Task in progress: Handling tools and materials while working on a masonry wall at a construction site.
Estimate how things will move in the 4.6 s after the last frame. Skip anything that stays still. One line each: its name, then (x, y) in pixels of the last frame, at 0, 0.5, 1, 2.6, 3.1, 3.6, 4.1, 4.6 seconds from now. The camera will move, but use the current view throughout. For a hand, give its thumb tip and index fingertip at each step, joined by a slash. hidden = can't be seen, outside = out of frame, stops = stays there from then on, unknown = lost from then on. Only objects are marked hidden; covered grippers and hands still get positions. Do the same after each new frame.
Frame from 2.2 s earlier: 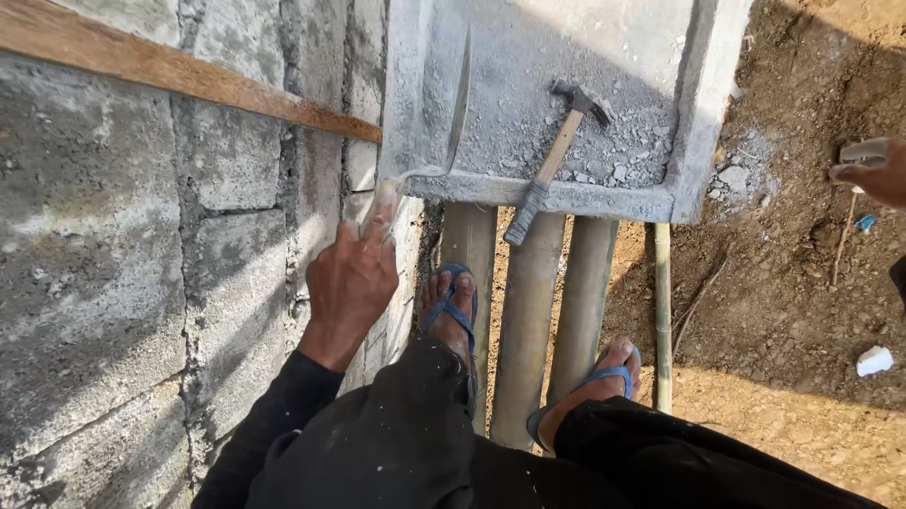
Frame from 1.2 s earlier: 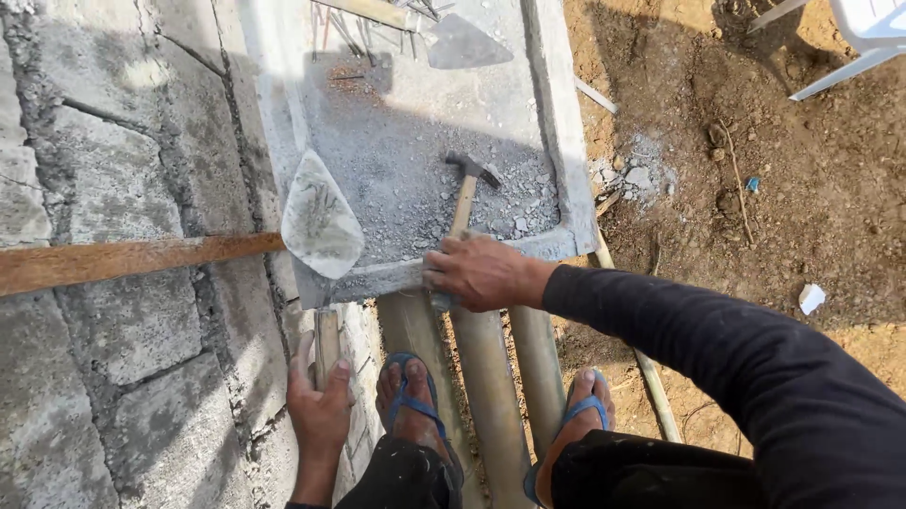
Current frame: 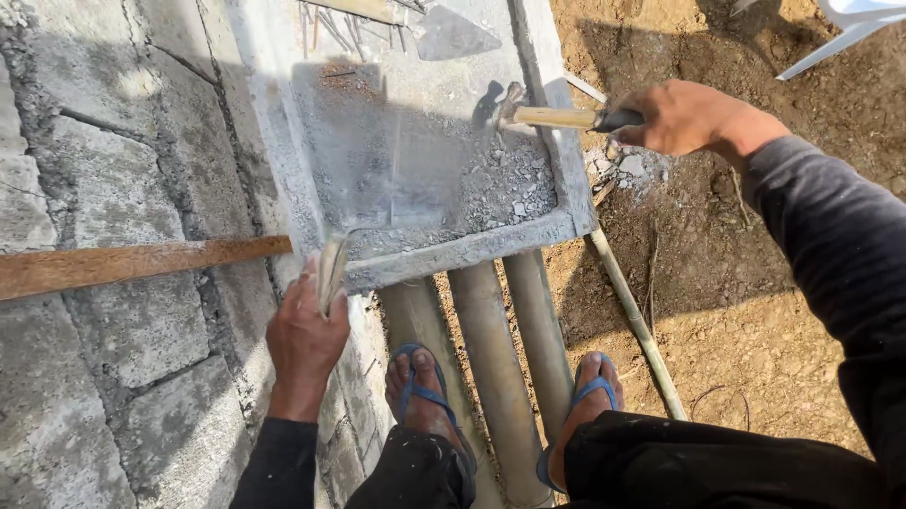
claw hammer with wooden handle and dark grip: (566, 117) (554, 116) (534, 125) (542, 146) (546, 146) (548, 165) stops
large cement-coated trowel with rounded blade: (379, 212) (344, 186) (411, 219) hidden hidden (382, 216) hidden hidden
left hand: (342, 295)/(312, 257) (331, 273)/(302, 240) (370, 304)/(340, 269) unknown
right hand: (612, 144)/(618, 132) (612, 136)/(612, 120) (586, 145)/(593, 134) (600, 185)/(600, 179) (605, 172)/(601, 165) (675, 55)/(677, 54) (633, 126)/(626, 119) (693, 124)/(693, 125)

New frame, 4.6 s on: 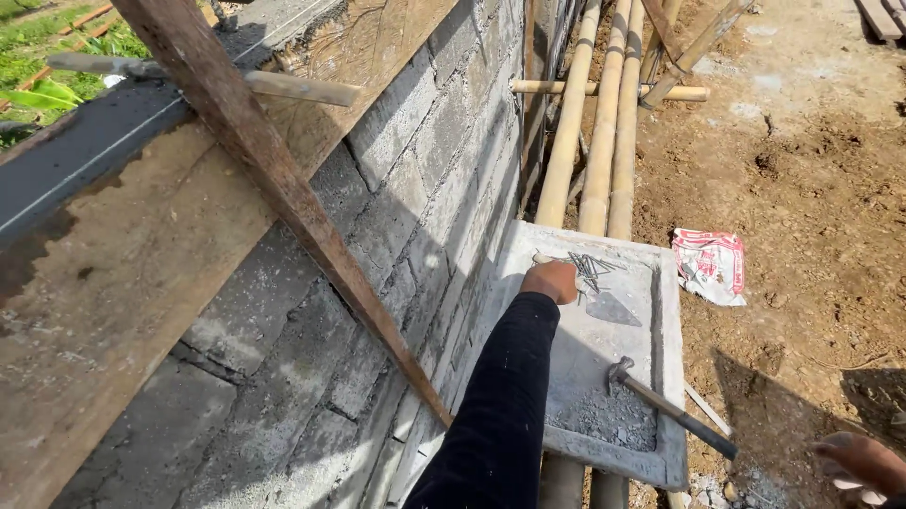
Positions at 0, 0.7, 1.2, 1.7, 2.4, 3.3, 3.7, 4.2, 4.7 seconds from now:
left hand: (561, 283)/(564, 281) (548, 293)/(550, 286) (551, 301)/(548, 276) (544, 296)/(547, 294) (539, 293)/(543, 292) (543, 295)/(538, 278) (543, 295)/(539, 279) (544, 297)/(544, 270) (543, 294)/(545, 273)
right hand: (810, 443)/(812, 448) (781, 430)/(787, 440) (791, 440)/(798, 435) (787, 435)/(785, 437) (788, 433)/(786, 434) (779, 425)/(786, 427) (780, 426)/(785, 427) (783, 427)/(787, 429) (789, 430)/(789, 431)

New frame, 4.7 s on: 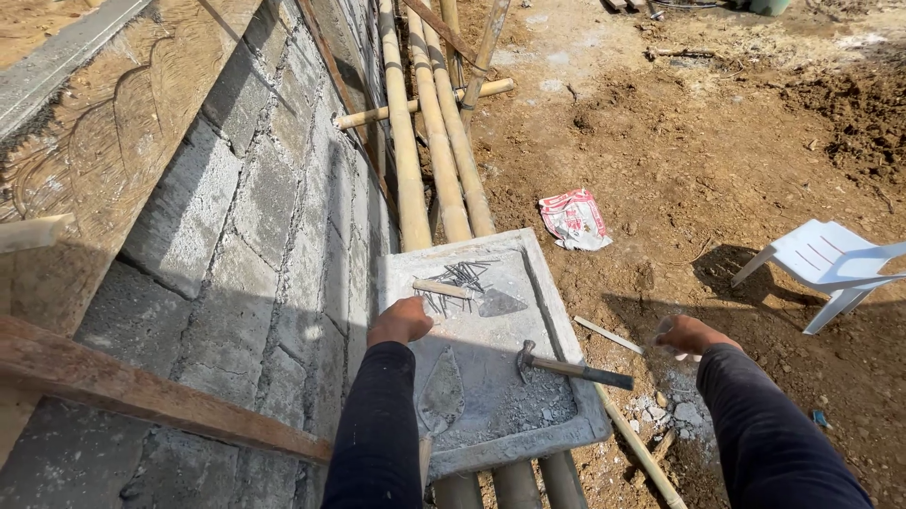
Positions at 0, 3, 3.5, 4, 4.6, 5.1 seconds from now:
left hand: (422, 322)/(419, 300) (483, 308)/(486, 306) (467, 319)/(469, 315) (465, 319)/(466, 316) (458, 326)/(454, 302) (454, 325)/(445, 297)

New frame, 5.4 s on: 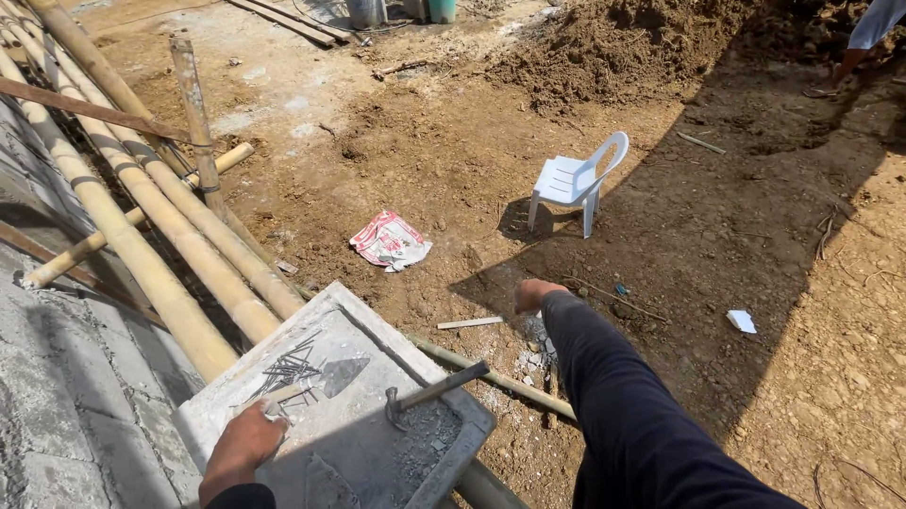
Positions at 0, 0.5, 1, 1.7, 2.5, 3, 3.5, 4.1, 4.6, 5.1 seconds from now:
left hand: (285, 421)/(262, 401) (282, 424)/(261, 404) (273, 432)/(270, 417) (269, 436)/(268, 420) (278, 418)/(261, 396) (278, 440)/(259, 423) (274, 449)/(264, 433) (267, 449)/(256, 430) stops
right hand: (513, 313)/(522, 306) (510, 315)/(514, 310) (512, 314)/(513, 308) (507, 314)/(511, 311) (504, 318)/(507, 306) (501, 323)/(511, 316) (520, 319)/(506, 323) stops

